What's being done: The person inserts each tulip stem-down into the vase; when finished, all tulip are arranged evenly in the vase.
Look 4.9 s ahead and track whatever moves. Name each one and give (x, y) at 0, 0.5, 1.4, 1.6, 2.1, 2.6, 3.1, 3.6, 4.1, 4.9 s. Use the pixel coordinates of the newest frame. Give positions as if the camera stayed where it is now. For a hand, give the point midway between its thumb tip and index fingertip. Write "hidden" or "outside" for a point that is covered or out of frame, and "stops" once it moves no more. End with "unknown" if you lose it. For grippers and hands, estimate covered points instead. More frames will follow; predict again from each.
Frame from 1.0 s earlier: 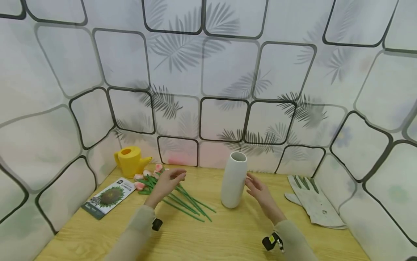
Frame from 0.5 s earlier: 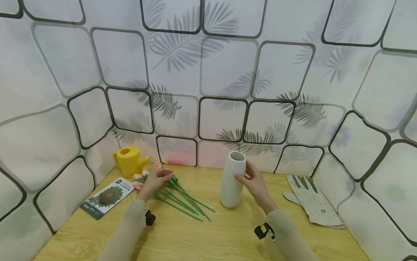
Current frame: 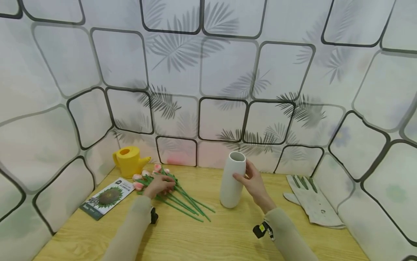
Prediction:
pink tulip with green stem: (176, 188) (175, 188) (176, 171) (177, 165) (177, 151) (176, 138) (180, 134) (186, 129) (198, 124) (212, 123)
left hand: (175, 182) (175, 182) (179, 167) (180, 161) (181, 149) (180, 135) (183, 129) (190, 125) (200, 123) (217, 124)

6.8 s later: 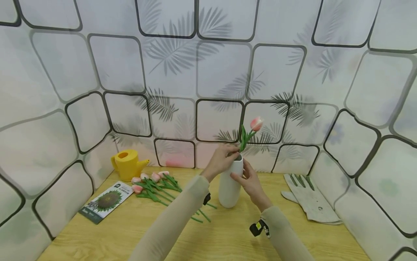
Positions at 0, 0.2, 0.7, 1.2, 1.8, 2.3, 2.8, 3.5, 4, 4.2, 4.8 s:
pink tulip with green stem: (246, 141) (244, 146) (244, 148) stops
pink tulip with green stem: (179, 188) (179, 188) (179, 188) (179, 188) (179, 188) (179, 188) (179, 188) (179, 188) (185, 192) (187, 190) (187, 178)
left hand: (240, 150) (240, 152) (240, 153) (237, 151) (221, 155) (200, 165) (187, 175) (181, 184) (182, 186) (182, 182) (182, 168)

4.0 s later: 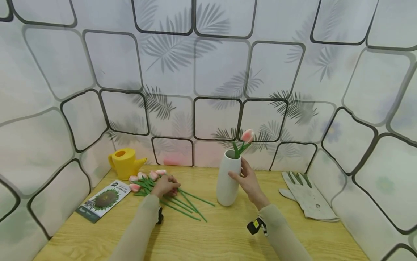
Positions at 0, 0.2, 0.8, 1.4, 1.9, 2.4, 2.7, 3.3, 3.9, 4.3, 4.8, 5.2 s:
pink tulip with green stem: (180, 191) (181, 189) (181, 175) (181, 159) (181, 151) (178, 140) (177, 135) (184, 124) (204, 118) (215, 125) (223, 132) (227, 133)
left hand: (180, 184) (180, 181) (180, 166) (182, 153) (182, 145) (178, 134) (177, 129) (187, 120) (208, 117) (219, 127) (226, 138) (228, 139)

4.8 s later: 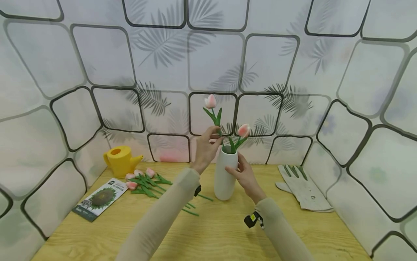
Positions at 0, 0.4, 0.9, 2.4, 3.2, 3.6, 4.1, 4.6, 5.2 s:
pink tulip with green stem: (218, 128) (222, 129) (230, 131) (233, 138) stops
left hand: (222, 133) (224, 134) (228, 138) (214, 148) (184, 163) (168, 169) (159, 177) (156, 188) (159, 193)

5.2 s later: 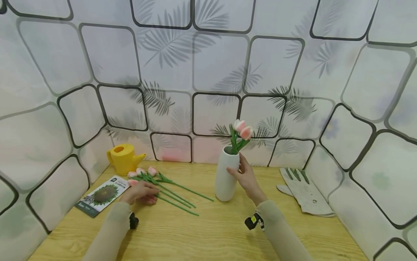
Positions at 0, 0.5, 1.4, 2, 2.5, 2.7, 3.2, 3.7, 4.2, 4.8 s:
pink tulip with green stem: (158, 196) (159, 184) (156, 167) (163, 155) (169, 145) (172, 140) (177, 130) (181, 121) (182, 115) (200, 115)
left hand: (160, 192) (159, 181) (157, 166) (164, 154) (170, 144) (173, 138) (177, 128) (181, 118) (182, 112) (202, 115)

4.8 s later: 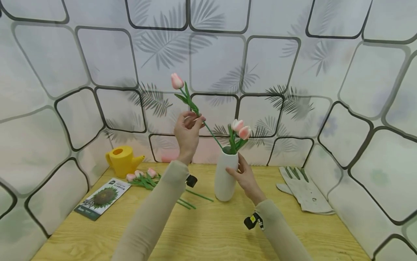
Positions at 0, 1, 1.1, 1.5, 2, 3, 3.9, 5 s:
pink tulip with green stem: (198, 115) (225, 133) (227, 136) (233, 139) (236, 143) stops
left hand: (200, 116) (227, 139) (229, 142) (233, 149) (233, 149) (231, 150) (207, 155) (180, 167)

